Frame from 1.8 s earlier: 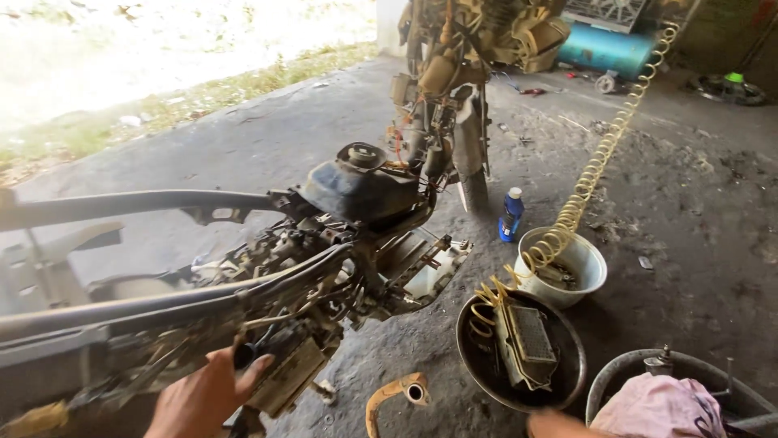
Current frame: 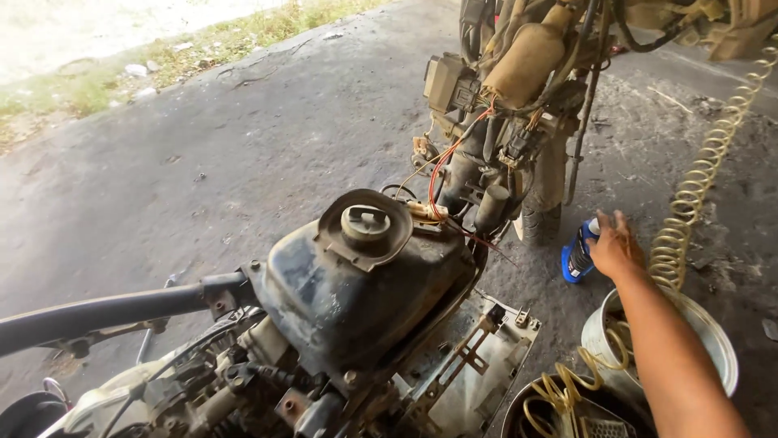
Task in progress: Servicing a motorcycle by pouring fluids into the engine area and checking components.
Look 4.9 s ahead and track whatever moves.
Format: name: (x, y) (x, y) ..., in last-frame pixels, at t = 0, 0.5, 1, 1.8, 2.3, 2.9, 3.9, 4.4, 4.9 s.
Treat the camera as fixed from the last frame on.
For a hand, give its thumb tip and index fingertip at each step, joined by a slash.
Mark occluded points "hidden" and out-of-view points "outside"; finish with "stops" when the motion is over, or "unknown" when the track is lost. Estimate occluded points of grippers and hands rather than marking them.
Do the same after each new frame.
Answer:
blue plastic bottle: (580, 254) (578, 258) (652, 357) hidden hidden outside outside outside outside
white bottle cap: (594, 226) (604, 247) outside hidden hidden hidden hidden hidden hidden
right hand: (587, 241)/(599, 212) (589, 244)/(604, 230) (762, 321)/outside unknown

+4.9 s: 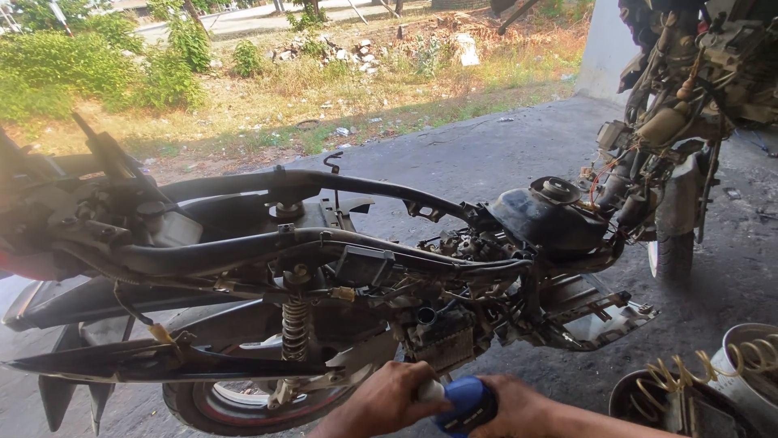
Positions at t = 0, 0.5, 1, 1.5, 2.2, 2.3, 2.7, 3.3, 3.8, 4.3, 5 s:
blue plastic bottle: (467, 405) (458, 405) (461, 405) (460, 400) (455, 391) (456, 392) (468, 337) (480, 328) (507, 406) (529, 421) (515, 420)
white bottle cap: (430, 392) (420, 384) (423, 389) (419, 376) (412, 366) (411, 367) hidden hidden hidden hidden hidden
small foil bottle seal: hidden hidden hidden hidden hidden hidden (436, 317) (447, 315) (457, 387) (481, 420) (474, 418)
left hand: (445, 407)/(434, 389) (438, 389)/(411, 399) (447, 406)/(432, 386) (438, 385)/(427, 371) (433, 383)/(420, 372) (431, 372)/(416, 373) (414, 341)/(417, 344) (423, 352)/(428, 341) (443, 395)/(453, 384) (470, 429)/(479, 422) (470, 429)/(471, 410)
right hand: (470, 437)/(457, 396) outside/(454, 394) outside/(459, 391) (464, 432)/(456, 386) (458, 423)/(462, 369) (458, 422)/(462, 369) (474, 368)/(481, 329) (495, 354)/(488, 303) (517, 414)/(490, 375) (536, 418)/(498, 413) (522, 434)/(484, 394)

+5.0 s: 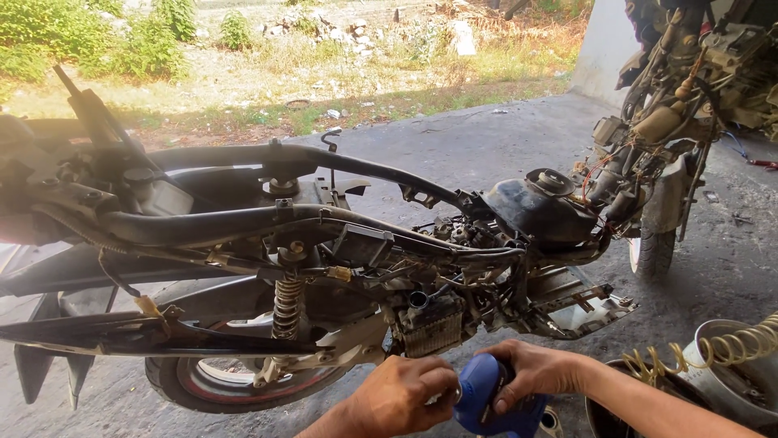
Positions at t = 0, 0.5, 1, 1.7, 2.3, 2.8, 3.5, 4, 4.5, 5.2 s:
blue plastic bottle: (495, 399) (457, 364) (439, 375) (475, 351) (487, 338) (498, 334) (497, 328) (493, 326) stops
small foil bottle seal: (456, 395) hidden hidden hidden (339, 416) stops
left hand: (452, 404)/(454, 386) (415, 341)/(415, 344) (392, 322)/(395, 325) (463, 390)/(460, 386) (472, 358)/(473, 348) (496, 397)/(479, 346) (498, 402)/(470, 342) (501, 405)/(473, 340) (506, 410)/(478, 341) (508, 410)/(481, 339)
right hand: (501, 411)/(467, 374) (456, 394)/(447, 353) (429, 390)/(443, 352) (469, 330)/(459, 315) (491, 344)/(486, 322) (497, 323)/(505, 310) (494, 312)/(503, 310) (491, 309)/(494, 311) (489, 307)/(490, 322) (487, 304)/(491, 323)

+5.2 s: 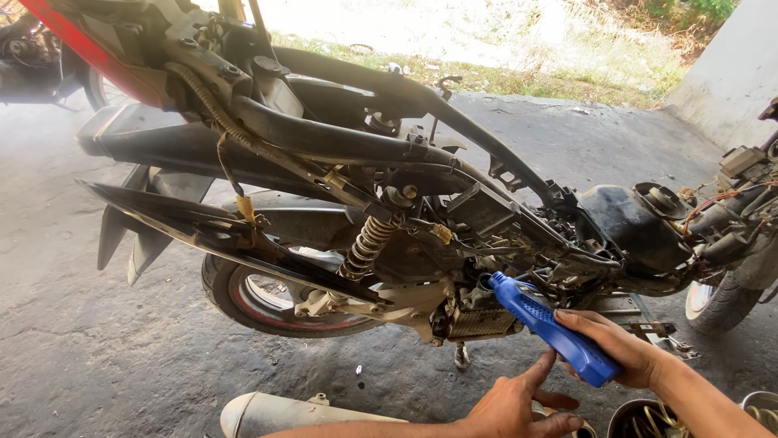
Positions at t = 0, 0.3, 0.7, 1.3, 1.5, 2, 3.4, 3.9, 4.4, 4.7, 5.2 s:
blue plastic bottle: (554, 328) (556, 327) (557, 327) (558, 326) (558, 326) (560, 327) (541, 372) (507, 383) (501, 392) stops
white bottle cap: hidden hidden hidden hidden hidden hidden hidden (486, 350) (466, 367) (472, 361) (466, 354)
left hand: (576, 420)/(546, 342) (578, 421)/(546, 340) (578, 420)/(547, 339) (580, 419)/(549, 337) (580, 420)/(549, 338) (582, 420)/(550, 336) (476, 344)/(484, 343) (493, 366)/(489, 338) (481, 361)/(452, 373) (474, 377)/(490, 366) (480, 366)/(464, 356)
right hand: (559, 309)/(549, 329) (560, 307)/(552, 329) (561, 306)/(552, 329) (563, 305)/(555, 332) (563, 305)/(556, 331) (565, 306)/(558, 332) (551, 392)/(530, 349) (512, 407)/(499, 359) (509, 422)/(501, 370) stops

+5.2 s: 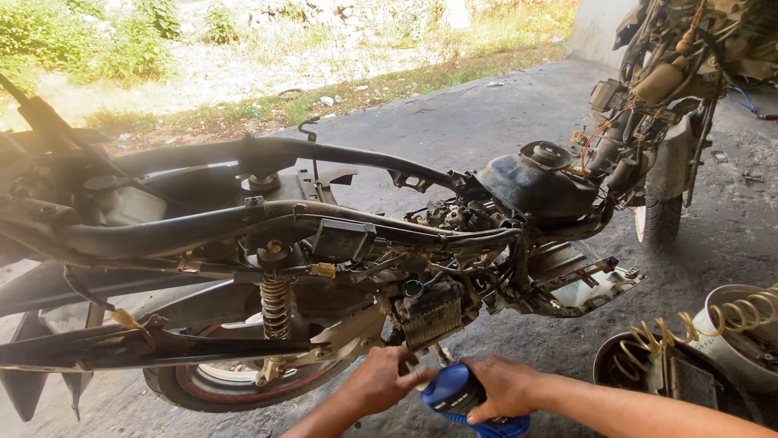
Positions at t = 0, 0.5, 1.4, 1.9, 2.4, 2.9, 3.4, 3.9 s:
blue plastic bottle: (463, 398) (457, 401) (453, 406) (448, 406) (450, 402) (446, 403) (432, 408) (434, 410)
left hand: (431, 384)/(418, 378) (429, 382)/(407, 380) (430, 388)/(414, 373) (425, 400)/(416, 386) (431, 387)/(409, 387) (430, 378)/(413, 383) (423, 376)/(408, 381) (421, 386)/(408, 395)
right hand: (471, 425)/(461, 376) (468, 431)/(454, 377) (463, 436)/(451, 380) (462, 437)/(452, 377) (460, 433)/(450, 382) outside/(448, 385) (442, 436)/(437, 388) (441, 435)/(439, 394)

